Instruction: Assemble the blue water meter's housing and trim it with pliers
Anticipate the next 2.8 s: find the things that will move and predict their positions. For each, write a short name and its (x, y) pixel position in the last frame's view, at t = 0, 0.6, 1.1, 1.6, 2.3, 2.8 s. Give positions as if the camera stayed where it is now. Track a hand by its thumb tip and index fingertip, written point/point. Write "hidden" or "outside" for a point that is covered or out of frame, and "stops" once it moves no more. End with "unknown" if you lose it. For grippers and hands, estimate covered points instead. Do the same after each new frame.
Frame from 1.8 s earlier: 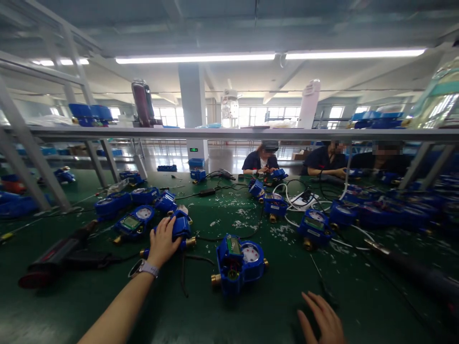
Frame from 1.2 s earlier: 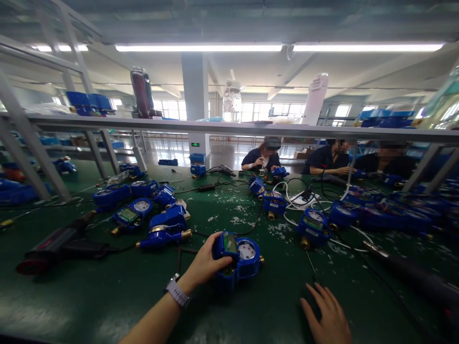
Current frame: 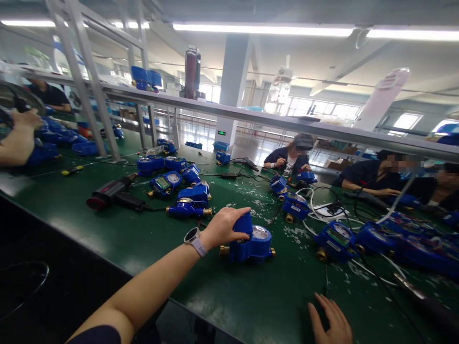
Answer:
blue water meter with wired cover: (248, 243) (251, 274) (255, 281) (255, 275) (253, 285) (254, 287)
left hand: (248, 238)/(250, 208) (240, 310)/(254, 316) (228, 302)/(239, 292) (221, 285)/(233, 277) (220, 312)/(224, 282) (219, 318)/(225, 281)
right hand: (311, 301)/(314, 296) (261, 320)/(276, 290) (251, 337)/(267, 307) (244, 331)/(252, 310) (232, 333)/(235, 312) (238, 305)/(228, 286)

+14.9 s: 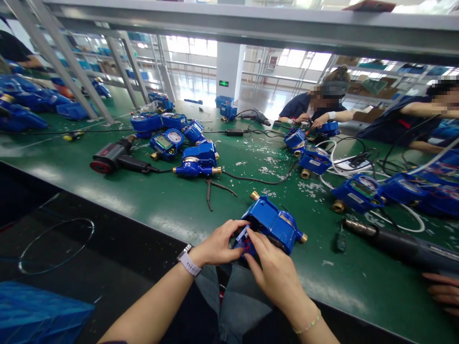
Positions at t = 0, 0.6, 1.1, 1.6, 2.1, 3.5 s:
left hand: (241, 249)/(250, 224) (243, 257)/(248, 233) (240, 257)/(246, 233) (239, 253)/(241, 228) (238, 253)/(242, 230) (240, 245)/(243, 235)
right hand: (251, 252)/(247, 231) (252, 245)/(249, 245) (256, 242)/(254, 244) (266, 234)/(264, 238) (264, 259)/(257, 247) (270, 266)/(267, 266)

